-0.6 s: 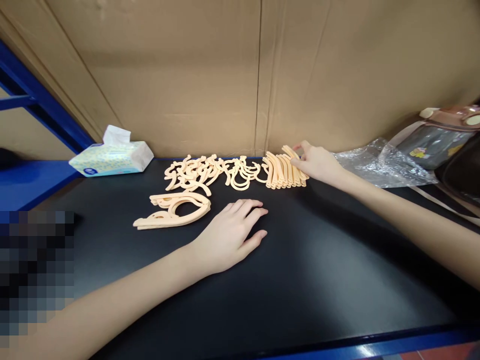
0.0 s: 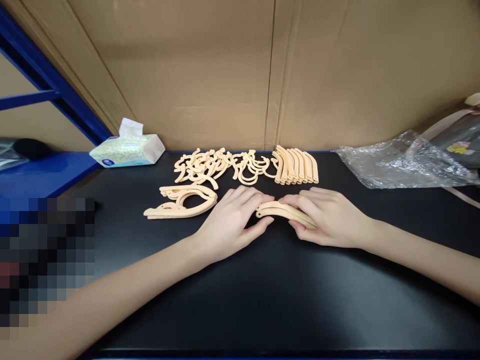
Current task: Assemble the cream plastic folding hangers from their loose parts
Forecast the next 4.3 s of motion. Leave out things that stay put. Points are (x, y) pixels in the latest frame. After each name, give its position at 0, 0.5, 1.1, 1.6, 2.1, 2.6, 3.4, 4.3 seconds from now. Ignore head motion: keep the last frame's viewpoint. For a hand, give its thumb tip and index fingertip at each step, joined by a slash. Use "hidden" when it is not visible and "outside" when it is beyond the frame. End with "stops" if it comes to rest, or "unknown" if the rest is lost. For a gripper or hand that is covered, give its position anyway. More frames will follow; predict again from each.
pair of long cream hanger arms: (285, 210) (277, 211) (280, 229) (285, 265) (284, 252) stops
cream hanger hook: hidden hidden hidden hidden (244, 177) (244, 173) (257, 203) (265, 218)
left hand: (271, 217)/(274, 203) (262, 215)/(258, 213) (268, 233)/(268, 227) (264, 271)/(266, 259) (275, 266)/(281, 245) (274, 263)/(277, 250) (268, 228)/(259, 237) (261, 221)/(251, 229)
right hand: (294, 219)/(282, 208) (286, 214)/(287, 209) (289, 229)/(285, 221) (291, 203)/(287, 204) (249, 180)/(253, 178) (247, 174)/(252, 179) (267, 224)/(273, 228) (261, 229)/(265, 227)

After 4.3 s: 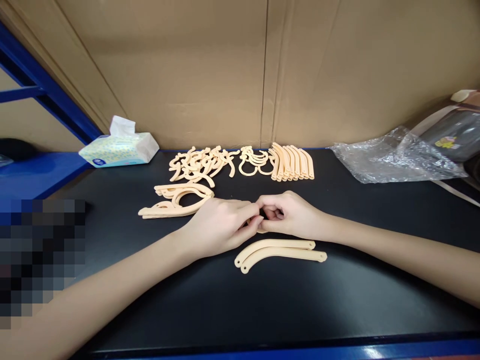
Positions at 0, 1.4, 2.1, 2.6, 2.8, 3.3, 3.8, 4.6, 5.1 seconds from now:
cream hanger hook: (262, 214) (248, 229) stops
short curved cream hanger connector: hidden hidden hidden hidden hidden (187, 175) (176, 156) (259, 185) (257, 183)
left hand: (257, 217)/(248, 226) (199, 165)/(186, 167) (196, 167)/(190, 168) (194, 172)/(182, 166) (187, 172)/(185, 166) (183, 165)/(186, 160) (189, 148)/(188, 145) (247, 188)/(242, 186) (239, 180)/(240, 179)
right hand: (258, 225)/(262, 223) (269, 190)/(263, 192) (268, 190)/(262, 193) (267, 190)/(263, 194) (267, 191)/(262, 195) (267, 192)/(261, 196) (265, 194)/(261, 198) (262, 190)/(258, 180) (262, 187)/(263, 200)

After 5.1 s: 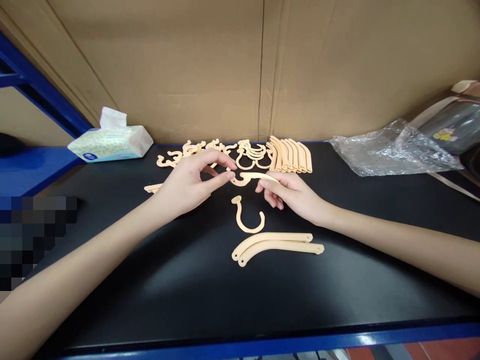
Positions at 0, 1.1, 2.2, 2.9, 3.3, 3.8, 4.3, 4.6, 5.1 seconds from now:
short curved cream hanger connector: (253, 177) (256, 180) (252, 189) stops
left hand: (235, 174)/(236, 172) (214, 171)/(213, 168) (215, 171)/(216, 166) (216, 168)/(215, 158) (214, 163)/(213, 162) (225, 174)/(224, 172) (223, 174)/(221, 170) (216, 165)/(214, 155) (212, 153)/(210, 145)
right hand: (259, 181)/(260, 194) (261, 178)/(262, 198) (256, 192)/(258, 210) stops

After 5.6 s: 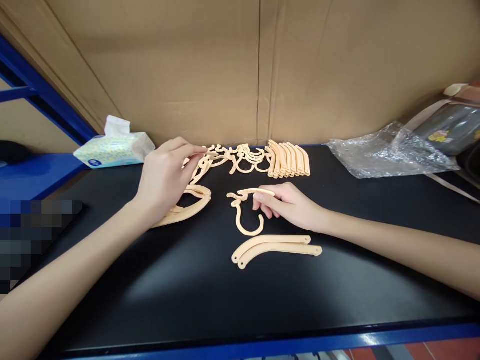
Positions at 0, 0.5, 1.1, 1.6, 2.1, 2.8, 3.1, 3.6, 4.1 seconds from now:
short curved cream hanger connector: (251, 191) (254, 181) (253, 188) (253, 188) (253, 188) (252, 189) (250, 189) (243, 179) hidden
short curved cream hanger connector: (203, 165) (246, 168) (274, 198) (267, 194) (263, 172) (259, 175) (260, 173) (261, 171) (256, 181)
left hand: (204, 153)/(207, 154) (225, 176)/(235, 168) (233, 197)/(243, 198) (236, 193)/(245, 191) (239, 193)/(243, 178) (235, 191)/(239, 182) (235, 192)/(234, 191) (237, 196)/(232, 197) (240, 197)/(234, 197)
right hand: (255, 194)/(257, 213) (262, 184)/(265, 191) (279, 168)/(259, 194) (254, 198)/(253, 200) (269, 171)/(263, 186) (265, 175)/(260, 192) (266, 176)/(261, 191) (263, 178)/(259, 188) (258, 185)/(258, 196)

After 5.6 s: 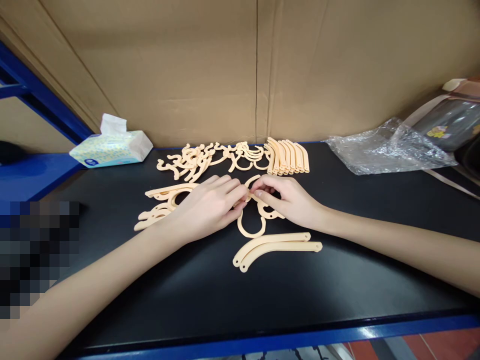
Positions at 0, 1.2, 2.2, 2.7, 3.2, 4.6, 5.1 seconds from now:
short curved cream hanger connector: (250, 183) (246, 182) (244, 183) (246, 185) (261, 192) (260, 204) (257, 204)
short curved cream hanger connector: (264, 209) (255, 218) (260, 208) (258, 209) (284, 210) (265, 198) (255, 196)
left hand: (246, 200)/(240, 202) (247, 203)/(245, 202) (247, 209)/(253, 200) (248, 210)/(253, 203) (251, 212)/(260, 194) (252, 207)/(242, 213) (248, 209)/(251, 204)
right hand: (254, 191)/(250, 196) (254, 201)/(251, 203) (267, 189)/(253, 193) (263, 196)/(259, 198) (280, 187)/(276, 199) (282, 188)/(279, 201) (271, 198)/(263, 205)

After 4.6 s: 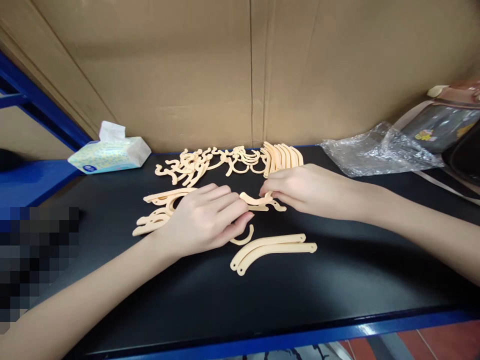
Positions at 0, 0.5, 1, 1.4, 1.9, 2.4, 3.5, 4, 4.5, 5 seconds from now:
short curved cream hanger connector: (262, 201) (252, 200) (253, 187) (255, 186) (255, 194) (259, 194) (259, 195) hidden hidden hidden
left hand: (249, 211)/(239, 216) (245, 213)/(248, 207) (249, 217)/(255, 198) (249, 215)/(259, 193) (245, 209)/(250, 200) (241, 207)/(250, 204) (244, 210)/(256, 204) stops
right hand: (278, 191)/(275, 204) (268, 201)/(260, 208) (267, 191)/(261, 194) (264, 193)/(262, 194) (266, 190)/(261, 193) (267, 190)/(261, 193) (265, 193)/(260, 195) (263, 194)/(258, 196) (260, 199)/(258, 201) (259, 198)/(258, 200)

